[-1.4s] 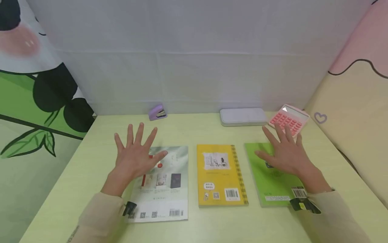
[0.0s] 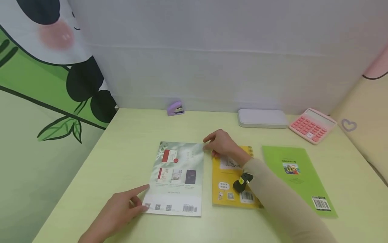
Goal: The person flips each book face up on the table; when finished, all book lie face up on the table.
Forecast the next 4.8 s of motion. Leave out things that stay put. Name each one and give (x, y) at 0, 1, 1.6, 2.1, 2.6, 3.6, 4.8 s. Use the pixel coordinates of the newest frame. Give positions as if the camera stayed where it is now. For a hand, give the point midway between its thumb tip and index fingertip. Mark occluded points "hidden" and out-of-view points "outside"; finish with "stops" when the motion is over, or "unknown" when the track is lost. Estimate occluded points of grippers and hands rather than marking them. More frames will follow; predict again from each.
white magazine: (177, 177) (178, 177) (177, 176) (177, 177) (176, 176) (172, 172) (174, 163)

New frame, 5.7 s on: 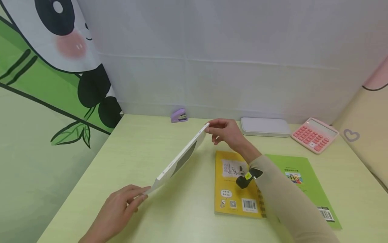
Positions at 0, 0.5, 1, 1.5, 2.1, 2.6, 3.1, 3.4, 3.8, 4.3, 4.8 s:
white magazine: (179, 159) (181, 157) (179, 155) (176, 155) (177, 154) (181, 154) (184, 157) (188, 161) (191, 164) (192, 168) (194, 170)
left hand: (144, 192) (147, 192) (147, 184) (139, 173) (139, 171) (144, 171) (148, 173) (152, 175) (154, 179) (156, 182) (157, 183)
right hand: (201, 129) (203, 127) (205, 126) (205, 125) (207, 125) (211, 124) (212, 130) (213, 135) (213, 140) (213, 144) (212, 147)

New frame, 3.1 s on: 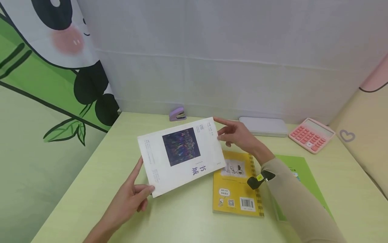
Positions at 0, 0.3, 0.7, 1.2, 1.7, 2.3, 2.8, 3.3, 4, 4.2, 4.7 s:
white magazine: (182, 155) (186, 160) (189, 163) (190, 167) (191, 169) (191, 170) (191, 170) (191, 170) (191, 170) (190, 170) (186, 169)
left hand: (145, 171) (149, 174) (151, 178) (152, 181) (154, 182) (153, 184) (145, 165) (149, 160) (150, 161) (149, 162) (143, 170)
right hand: (210, 128) (211, 134) (211, 139) (211, 144) (210, 146) (211, 148) (222, 157) (223, 169) (222, 172) (221, 170) (217, 161)

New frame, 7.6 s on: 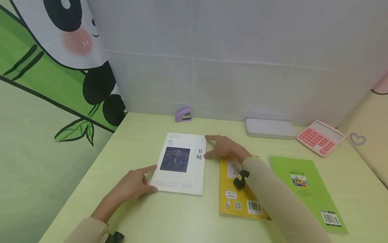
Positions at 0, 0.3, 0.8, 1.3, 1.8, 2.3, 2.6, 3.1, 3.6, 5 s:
left hand: (151, 177) (151, 174) (152, 172) (152, 170) (170, 172) (208, 190) (213, 193) (215, 195) stops
right hand: (199, 145) (199, 144) (199, 142) (199, 142) (219, 132) (247, 150) (249, 157) stops

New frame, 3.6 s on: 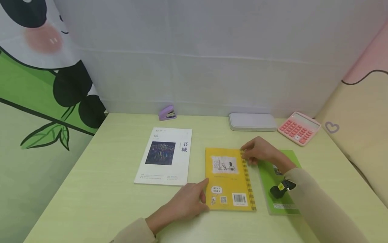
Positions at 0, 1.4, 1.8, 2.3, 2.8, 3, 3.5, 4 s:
yellow book: (229, 178) (229, 176) (228, 175) (228, 175) (224, 172) (222, 170) (218, 163) (214, 155)
left hand: (203, 193) (203, 194) (204, 195) (203, 193) (199, 193) (197, 193) (191, 181) (184, 173)
right hand: (236, 152) (237, 150) (237, 149) (237, 149) (236, 145) (235, 144) (236, 141) (237, 139)

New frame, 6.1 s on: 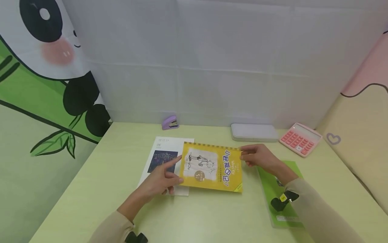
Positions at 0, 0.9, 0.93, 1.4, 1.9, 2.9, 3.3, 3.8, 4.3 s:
left hand: (177, 167) (175, 176) (175, 176) (175, 177) (171, 167) (178, 156) (178, 157) (177, 159) (176, 162)
right hand: (234, 153) (229, 156) (229, 156) (229, 158) (236, 154) (233, 182) (234, 183) (234, 180) (236, 176)

